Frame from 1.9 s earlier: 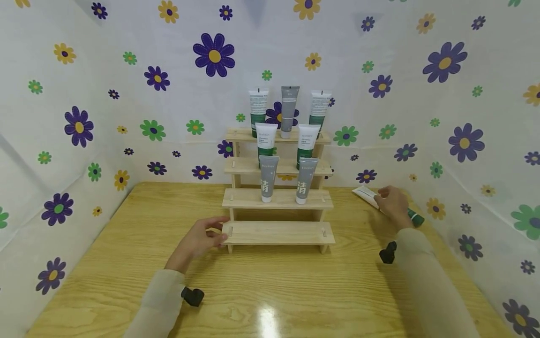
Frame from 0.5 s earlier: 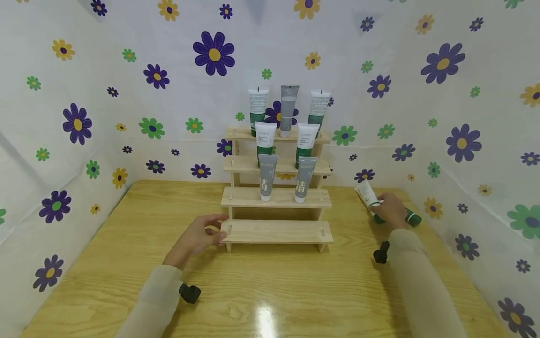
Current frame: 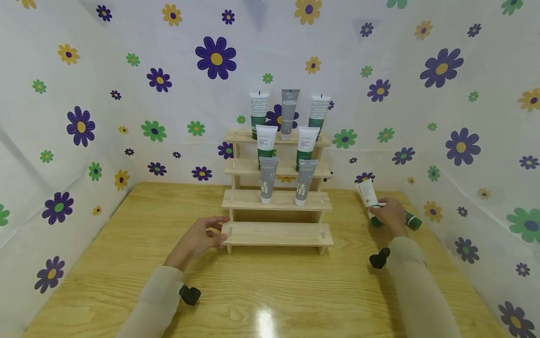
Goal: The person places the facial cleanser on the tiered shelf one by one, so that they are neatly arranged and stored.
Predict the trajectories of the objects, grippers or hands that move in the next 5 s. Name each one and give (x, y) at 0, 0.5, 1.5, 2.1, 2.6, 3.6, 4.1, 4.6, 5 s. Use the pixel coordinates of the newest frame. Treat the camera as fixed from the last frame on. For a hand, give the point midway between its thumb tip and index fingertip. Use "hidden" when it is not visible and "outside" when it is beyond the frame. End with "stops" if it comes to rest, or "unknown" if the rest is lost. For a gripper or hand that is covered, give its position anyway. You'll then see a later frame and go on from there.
white cleanser tube with green stripes and green cap: (371, 203) (370, 194) (360, 180) (351, 180) (335, 186) (301, 201) (289, 205) (280, 208) (276, 210)
right hand: (373, 204) (372, 196) (359, 184) (350, 185) (335, 190) (304, 205) (292, 210) (283, 212) (280, 213)

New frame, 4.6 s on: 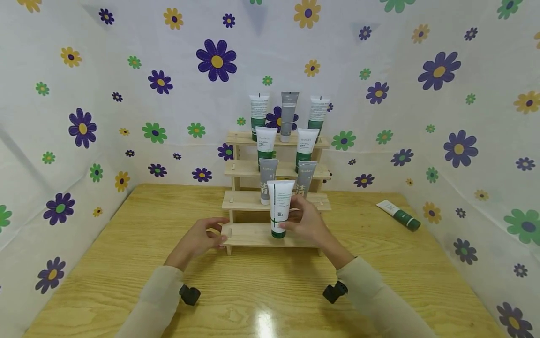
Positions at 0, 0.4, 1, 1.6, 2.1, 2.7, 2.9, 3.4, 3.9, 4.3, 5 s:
white cleanser tube with green stripes and green cap: (279, 209) (275, 211) (272, 213) stops
right hand: (283, 212) (279, 214) (276, 216) (273, 218) (272, 219) (272, 219) (272, 219) (287, 216) (334, 207) (370, 201) (404, 212)

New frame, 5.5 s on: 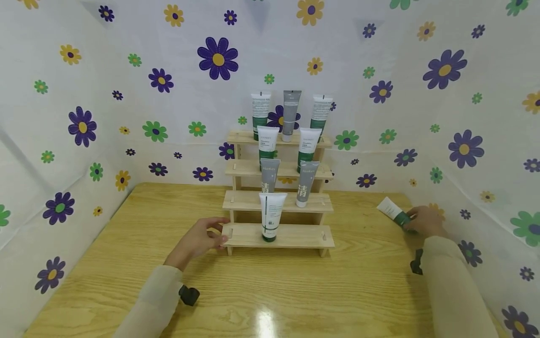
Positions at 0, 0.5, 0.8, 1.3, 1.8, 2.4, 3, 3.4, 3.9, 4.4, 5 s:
half-white, half-green cleanser tube: (399, 216) (396, 214) (389, 209) (378, 200) (368, 197) (357, 198) (344, 198) (336, 202) (328, 207) (318, 214) (311, 218)
right hand: (405, 219) (402, 219) (394, 215) (382, 206) (371, 203) (358, 203) (345, 205) (337, 208) (328, 214) (317, 220) (310, 223)

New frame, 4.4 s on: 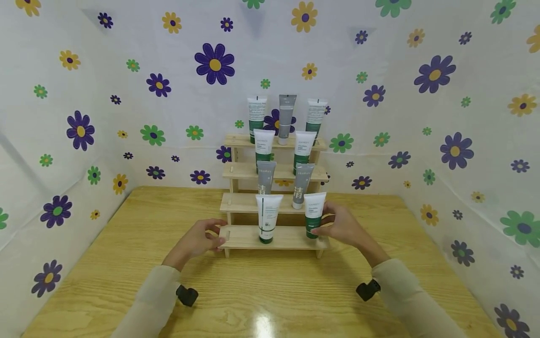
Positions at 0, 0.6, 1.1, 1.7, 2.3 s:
half-white, half-green cleanser tube: (314, 215) (306, 219) (301, 220) (299, 223) hidden
right hand: (313, 221) (306, 225) (300, 225) (298, 225) unknown

